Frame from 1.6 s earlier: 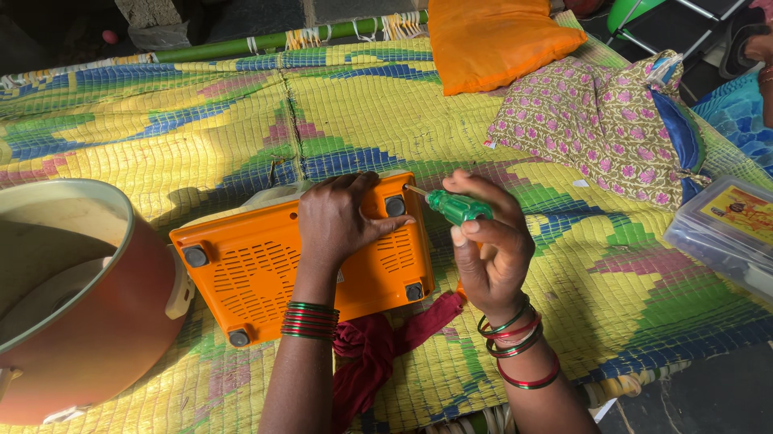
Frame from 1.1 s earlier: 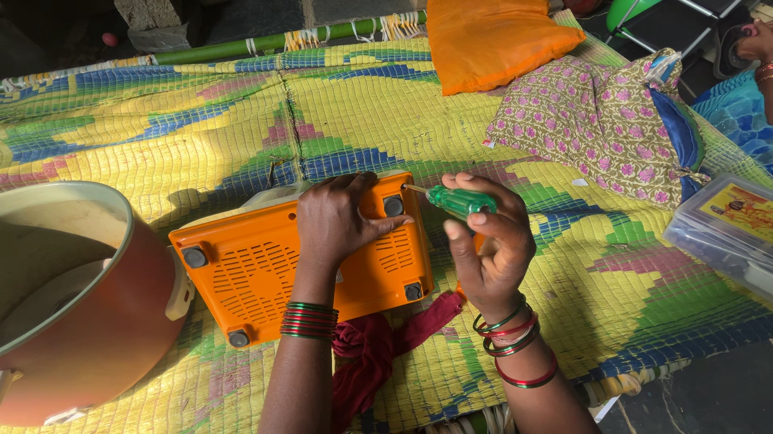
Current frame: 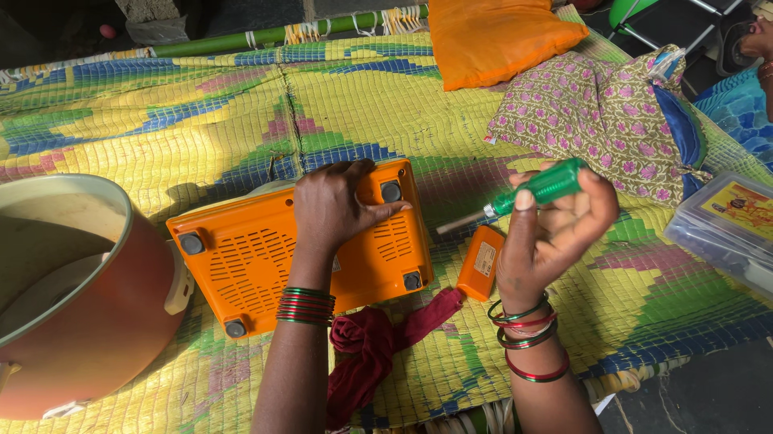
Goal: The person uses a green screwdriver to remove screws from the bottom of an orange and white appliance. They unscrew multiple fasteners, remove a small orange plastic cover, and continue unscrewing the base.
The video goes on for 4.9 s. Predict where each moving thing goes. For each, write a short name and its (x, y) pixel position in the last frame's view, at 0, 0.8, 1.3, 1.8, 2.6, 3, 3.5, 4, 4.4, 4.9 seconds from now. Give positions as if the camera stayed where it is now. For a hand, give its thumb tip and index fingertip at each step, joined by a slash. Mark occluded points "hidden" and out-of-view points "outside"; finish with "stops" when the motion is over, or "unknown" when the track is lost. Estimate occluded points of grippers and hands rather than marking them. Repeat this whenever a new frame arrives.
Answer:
orange and white appliance: (300, 250) (297, 262) (303, 263) (302, 267) (312, 326) (306, 341) (308, 302) (308, 269) (307, 259) (307, 259)
green-handled screwdriver: (519, 197) (454, 227) (450, 295) (442, 319) (466, 401) (472, 406) (453, 385) (503, 337) (604, 232) (533, 234)
left hand: (407, 209)/(369, 166) (411, 238)/(374, 190) (398, 227)/(381, 203) (408, 244)/(374, 205) (469, 372)/(417, 298) (474, 380)/(426, 310) (441, 307)/(389, 247) (413, 248)/(371, 203) (415, 233)/(374, 194) (413, 229)/(372, 192)
right hand: (526, 191)/(583, 174) (427, 195)/(427, 205) (469, 245)/(443, 232) (467, 269)/(443, 254) (495, 351)/(489, 351) (500, 356)/(488, 350) (477, 334)/(448, 326) (532, 282)/(500, 275) (585, 236)/(585, 240) (523, 242)/(537, 251)

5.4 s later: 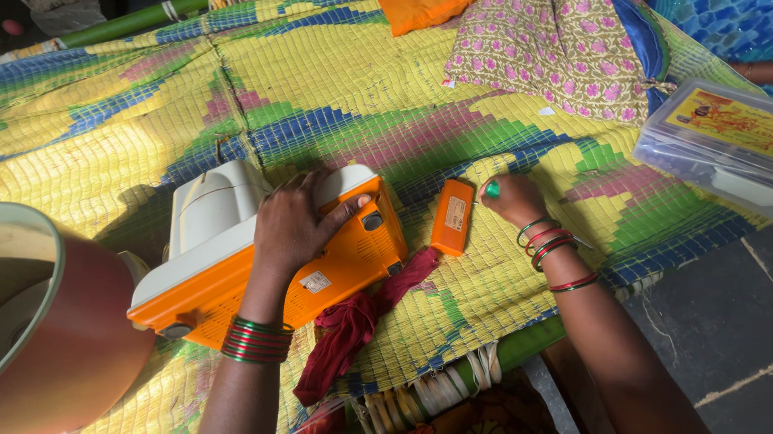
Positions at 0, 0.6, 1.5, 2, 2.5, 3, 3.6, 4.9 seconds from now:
orange and white appliance: (263, 256) (262, 273) (268, 273) (260, 292) (271, 352) (275, 347) (249, 309) (253, 257)
green-handled screwdriver: (494, 190) (499, 195) (346, 386) (348, 415) outside outside (359, 419) (349, 254)
left hand: (365, 202)/(328, 174) (201, 206)/(200, 183) (261, 247)/(242, 225) (278, 313)/(251, 276) (331, 408)/(288, 376) (336, 403)/(294, 378) (298, 333)/(255, 307) (229, 191)/(222, 219)
right hand: (481, 198)/(484, 196) (487, 198)/(498, 195) (336, 331)/(312, 309) (340, 351)/(314, 341) (376, 402)/(361, 386) (385, 387)/(373, 374) (353, 363)/(331, 351) (312, 260)/(311, 240)

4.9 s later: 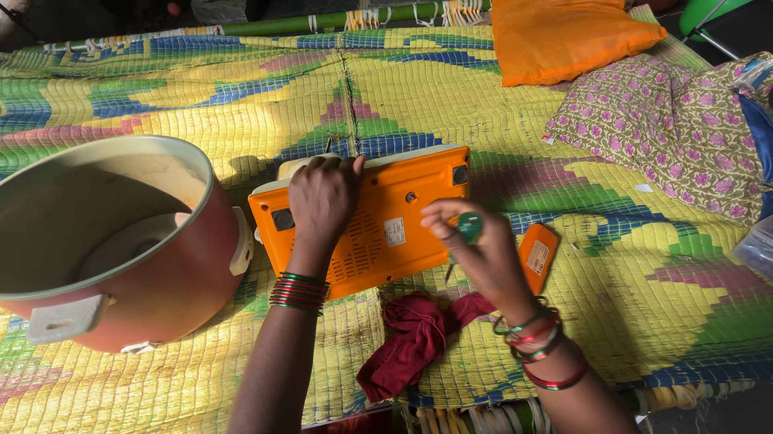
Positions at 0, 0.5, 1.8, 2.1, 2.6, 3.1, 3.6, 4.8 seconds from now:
green-handled screwdriver: (466, 233) (423, 246) (441, 225) (435, 226) (426, 232) (416, 237) (410, 234) (387, 282)
left hand: (362, 158)/(345, 182) (361, 169)/(348, 173) (359, 172)/(348, 175) (358, 171)/(348, 175) (359, 172)/(348, 175) (358, 172)/(348, 177) (352, 186)/(350, 176) (399, 295)/(401, 257)
right hand: (437, 228)/(431, 214) (409, 262)/(418, 242) (447, 244)/(479, 218) (435, 244)/(467, 220) (422, 251)/(450, 229) (410, 260)/(432, 239) (426, 254)/(423, 243) (410, 325)/(386, 316)

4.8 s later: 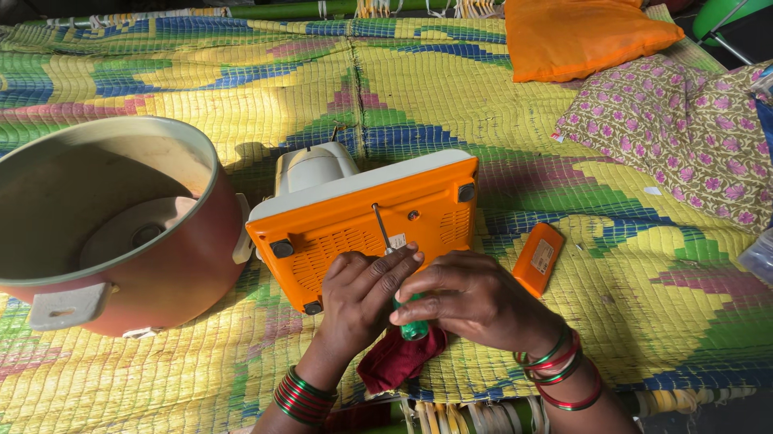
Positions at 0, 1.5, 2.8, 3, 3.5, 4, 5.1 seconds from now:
green-handled screwdriver: (399, 280) (398, 286) (398, 277) (394, 274) (409, 248) (416, 237) (472, 257)
left hand: (410, 292)/(413, 255) (401, 285)/(407, 261) (389, 272)/(398, 248) (395, 278)/(386, 257) (353, 237)/(335, 186) (350, 223)/(332, 174) (349, 228)/(330, 179)
right hand: (421, 324)/(398, 314) (417, 334)/(401, 309) (414, 318)/(398, 302) (403, 341)/(390, 308) (425, 285)/(424, 262) (422, 281)/(429, 247) (511, 210)/(493, 195)

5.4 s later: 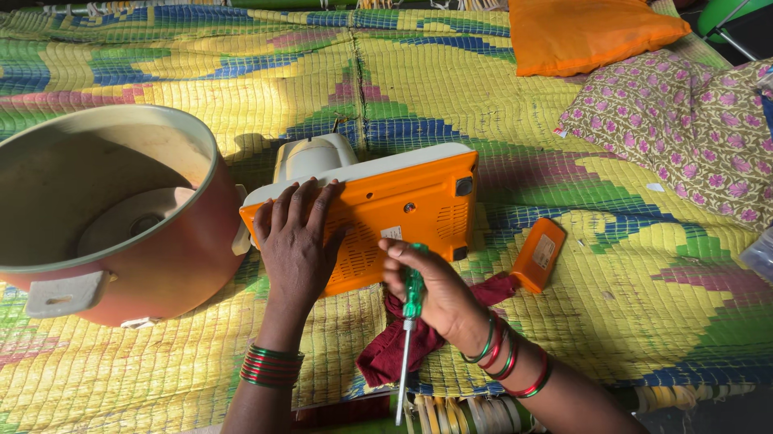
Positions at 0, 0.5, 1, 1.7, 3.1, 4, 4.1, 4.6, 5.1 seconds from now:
orange and white appliance: (360, 213) (360, 218) (358, 221) (360, 277) (365, 208) (365, 210) (363, 210) (363, 215) (352, 218)
green-handled screwdriver: (411, 311) (398, 321) (408, 349) (426, 418) (590, 228) (595, 219) (609, 213) (571, 208) (477, 219)
left hand: (345, 231)/(331, 181) (346, 174)/(336, 176) (384, 234)/(356, 211) (404, 333)/(376, 294) (348, 171)/(339, 180) (351, 174)/(341, 173) (349, 174)/(340, 173) (313, 215)/(309, 193) (312, 277)/(264, 225)
right hand: (398, 253)/(384, 247) (398, 269)/(377, 252) (407, 296)/(387, 282) (422, 366)/(412, 353) (576, 231)/(591, 237) (577, 220)/(581, 216) (593, 211)/(595, 207) (537, 207)/(538, 199) (449, 233)/(457, 191)

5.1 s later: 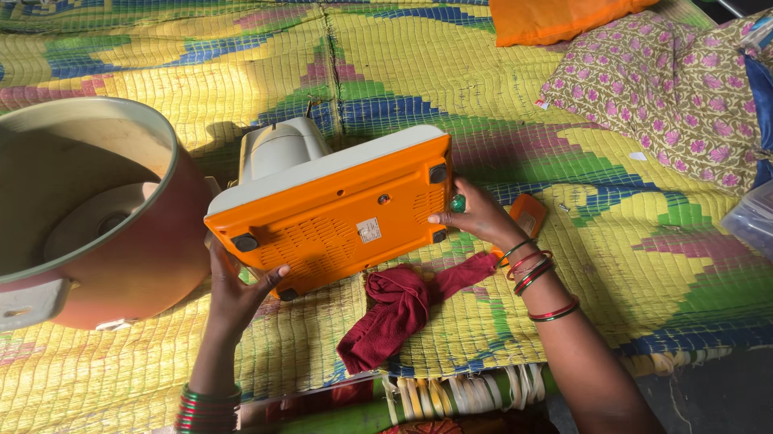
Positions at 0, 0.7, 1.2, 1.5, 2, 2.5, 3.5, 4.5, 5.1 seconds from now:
orange and white appliance: (329, 209) (401, 170) (416, 172) (418, 172) (413, 174) (408, 172) (411, 171) (414, 169) (453, 189)
green-handled screwdriver: (459, 204) (525, 174) (540, 176) (552, 211) (441, 176) (394, 157) (382, 147) (528, 132) (577, 126)
left hand: (290, 271)/(237, 219) (343, 208)/(293, 164) (364, 199)/(312, 163) (368, 193)/(313, 163) (371, 188)/(313, 167) (367, 189)/(291, 157) (369, 182)/(308, 137) (357, 178)/(300, 134) (400, 201)/(319, 154)
right hand: (430, 220)/(438, 176) (491, 187)/(502, 151) (513, 176)/(533, 146) (561, 151)/(559, 140) (443, 180)/(483, 135) (395, 173)/(423, 124) (383, 162)/(411, 124) (500, 138)/(512, 130) (544, 125)/(551, 123)

